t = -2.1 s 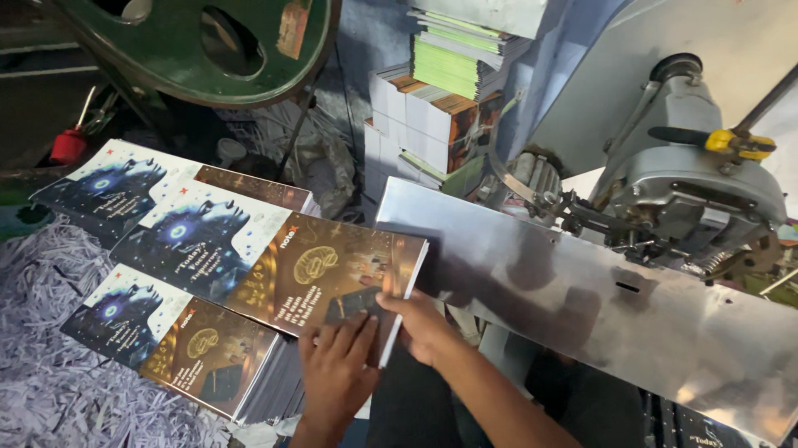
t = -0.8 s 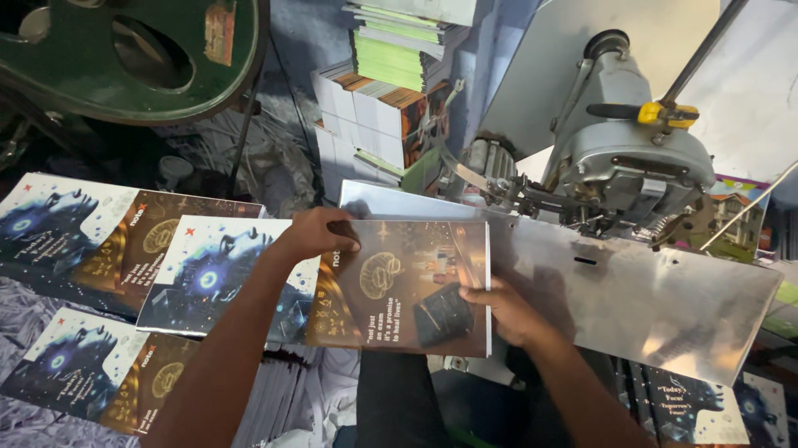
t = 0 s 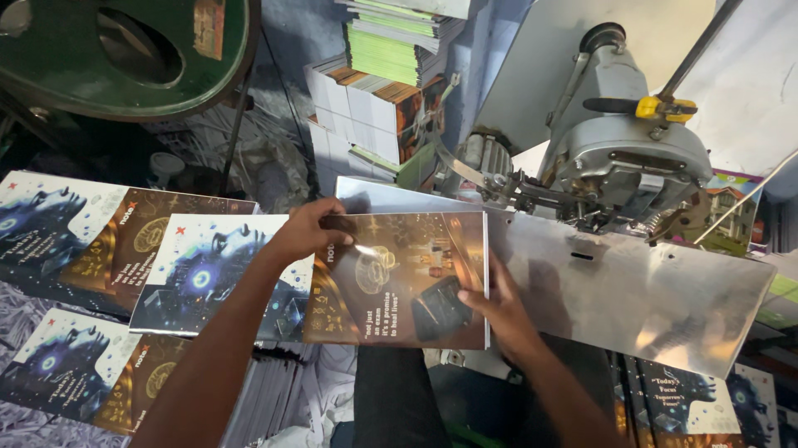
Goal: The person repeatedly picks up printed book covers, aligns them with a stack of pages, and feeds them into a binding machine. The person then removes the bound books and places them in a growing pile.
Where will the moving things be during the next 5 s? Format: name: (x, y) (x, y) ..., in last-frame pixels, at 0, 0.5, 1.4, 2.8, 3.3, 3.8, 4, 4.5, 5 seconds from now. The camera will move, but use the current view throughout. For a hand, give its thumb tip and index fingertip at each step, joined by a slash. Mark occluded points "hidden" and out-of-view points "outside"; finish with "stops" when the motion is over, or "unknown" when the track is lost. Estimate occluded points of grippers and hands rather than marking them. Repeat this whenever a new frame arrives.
unbound notebook set with blue and brown cover: (312, 276) (313, 277) (386, 287) (410, 256) (389, 260) (282, 239) (234, 215) (267, 185) (329, 226)
left hand: (348, 242)/(342, 221) (353, 245)/(346, 222) (290, 215)/(264, 221) (217, 212)/(213, 186) (172, 156)/(164, 129) (11, 99)/outside outside (75, 75)/(58, 60) (201, 135)/(198, 126)
right hand: (466, 298)/(474, 262) (463, 330)/(459, 336) (549, 343)/(542, 350) (612, 326)/(595, 328) (631, 334)/(619, 366) (535, 323)/(506, 307) (473, 306)/(453, 288) (456, 229)/(434, 221) (486, 233)/(481, 252)

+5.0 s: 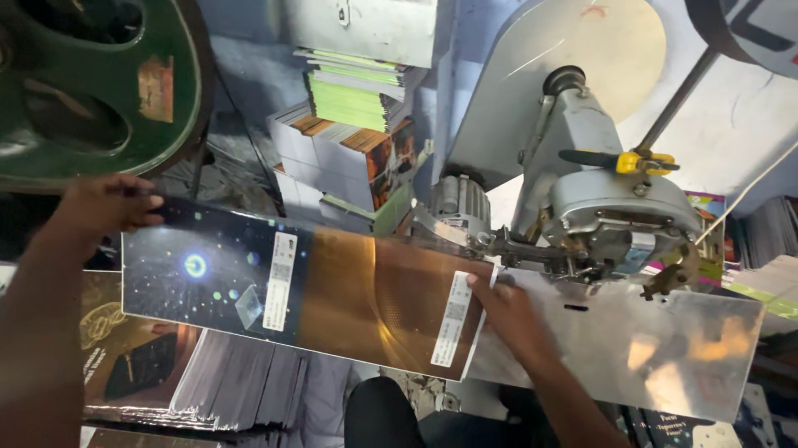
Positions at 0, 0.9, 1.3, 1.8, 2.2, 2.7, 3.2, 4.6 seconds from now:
unbound notebook set with blue and brown cover: (305, 289) (390, 305) (409, 310) (434, 317) (437, 319) (439, 322) (474, 326) (512, 338)
left hand: (159, 202)/(156, 191) (262, 230)/(259, 218) (279, 237)/(274, 223) (300, 244)/(295, 231) (302, 247)/(298, 234) (303, 249)/(298, 237) (336, 254)/(326, 238) (369, 261)/(355, 240)
right hand: (473, 282)/(471, 299) (553, 292)/(569, 325) (575, 298)/(590, 324) (602, 306)/(638, 298) (607, 315)/(621, 279) (610, 319)/(624, 283) (644, 317)/(660, 283) (629, 310)/(660, 285)

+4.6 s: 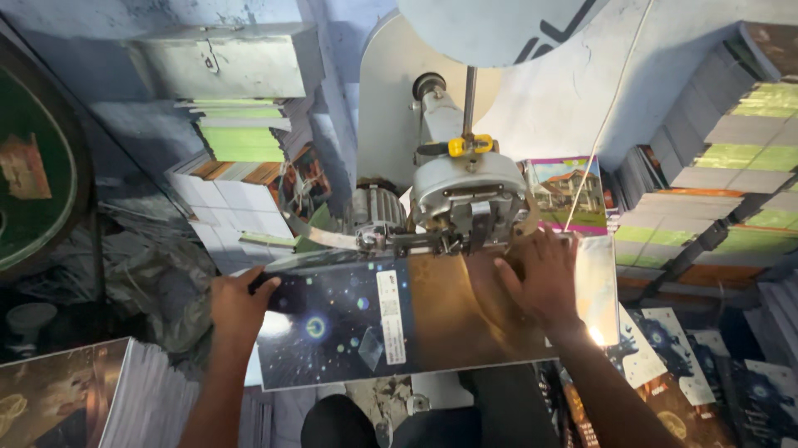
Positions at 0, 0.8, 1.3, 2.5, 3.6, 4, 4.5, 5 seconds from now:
unbound notebook set with blue and brown cover: (418, 314) (443, 307) (451, 305) (486, 302) (496, 303) (507, 301) (525, 300) (537, 294)
left hand: (278, 279)/(259, 263) (303, 275)/(284, 260) (316, 274)/(297, 257) (346, 287)/(336, 269) (356, 291)/(345, 271) (366, 290)/(357, 271) (384, 293)/(376, 269) (398, 291)/(390, 269)
right hand: (502, 263)/(521, 236) (486, 263)/(492, 238) (497, 263)/(505, 247) (474, 269)/(489, 241) (483, 268)/(498, 240) (477, 277)/(483, 254) (484, 268)/(492, 239) (495, 261)/(505, 238)

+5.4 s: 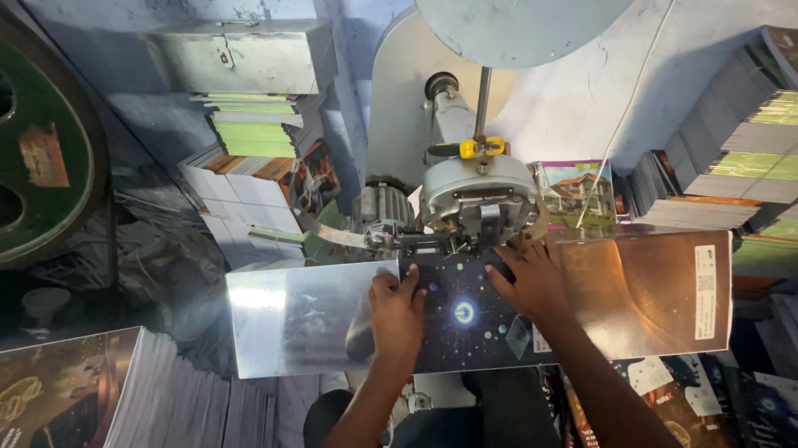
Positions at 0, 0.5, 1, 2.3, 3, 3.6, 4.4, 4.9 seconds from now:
unbound notebook set with blue and brown cover: (561, 304) (571, 298) (581, 302) (605, 299) (607, 297) (611, 302) (664, 315) (754, 365)
left hand: (421, 294)/(415, 270) (426, 290)/(418, 265) (438, 294)/(433, 268) (457, 304)/(457, 272) (456, 301)/(455, 268) (456, 304)/(455, 271) (461, 308)/(450, 274) (459, 309)/(447, 274)
right hand: (489, 271)/(497, 246) (495, 268)/(503, 243) (476, 271)/(492, 253) (498, 271)/(512, 243) (500, 270)/(516, 245) (610, 292)/(586, 235) (644, 295)/(640, 268) (755, 352)/(765, 329)

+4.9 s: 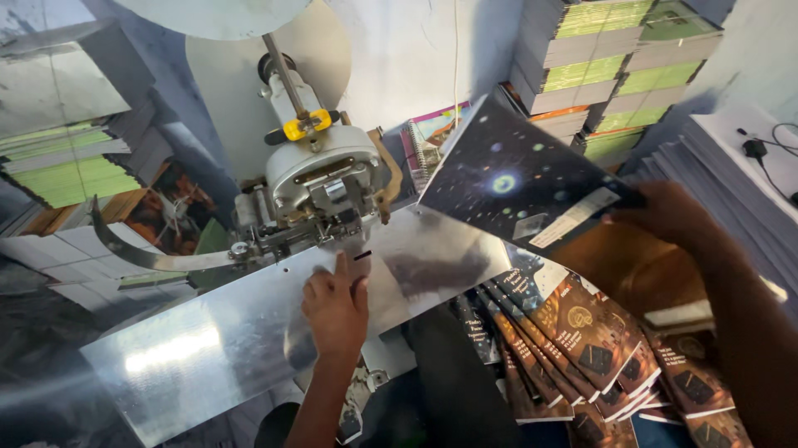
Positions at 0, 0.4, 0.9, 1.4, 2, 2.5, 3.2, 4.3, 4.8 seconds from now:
unbound notebook set with blue and brown cover: (598, 236) (649, 224) (636, 256) (640, 325) (640, 325) hidden hidden hidden hidden
left hand: (366, 281)/(341, 253) (368, 283)/(340, 252) (370, 284)/(344, 251) (372, 291)/(344, 254) (337, 299)/(318, 264) (208, 370)/(160, 343) outside outside outside
right hand: (611, 221)/(614, 199) (666, 233)/(689, 217) (599, 284)/(601, 258) (583, 214)/(563, 211) (429, 237)/(425, 217) (315, 296)/(298, 273) (233, 310)/(197, 281) outside/(147, 432) outside

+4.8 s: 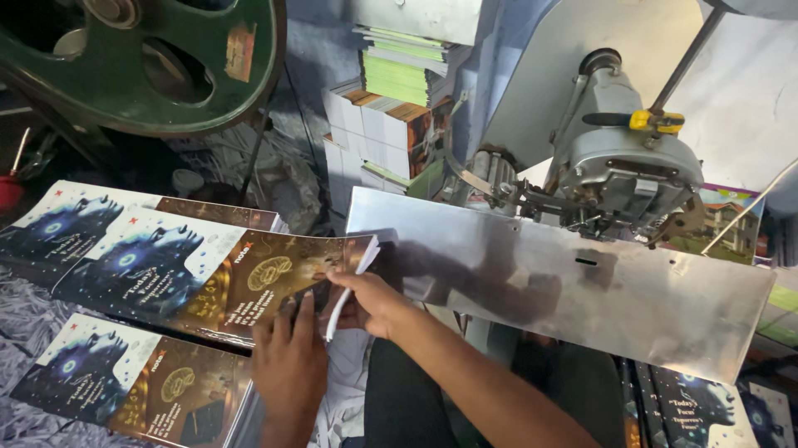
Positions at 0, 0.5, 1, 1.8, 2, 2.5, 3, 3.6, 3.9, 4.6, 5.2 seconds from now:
unbound notebook set with blue and brown cover: (218, 276) (260, 270) (341, 278) (457, 289) (469, 280) (490, 281) (495, 281) (493, 282) (490, 285) (485, 299) (489, 297)
left hand: (313, 326)/(308, 295) (374, 344)/(351, 304) (366, 246)/(346, 201) (442, 247)/(455, 226) (457, 244)/(468, 227) (479, 240)/(492, 233) (484, 240)/(492, 236) (480, 244)/(492, 242) (483, 246)/(490, 243) (476, 259)/(471, 235) (355, 225)/(334, 194)
right hand: (334, 274)/(329, 284) (383, 285)/(372, 268) (478, 296)/(459, 274) (596, 320)/(573, 299) (610, 324)/(589, 305) (622, 332)/(608, 315) (626, 334)/(627, 309) (624, 363)/(637, 334) (622, 360)/(615, 338) (630, 361)/(619, 341) (637, 360)/(625, 350)

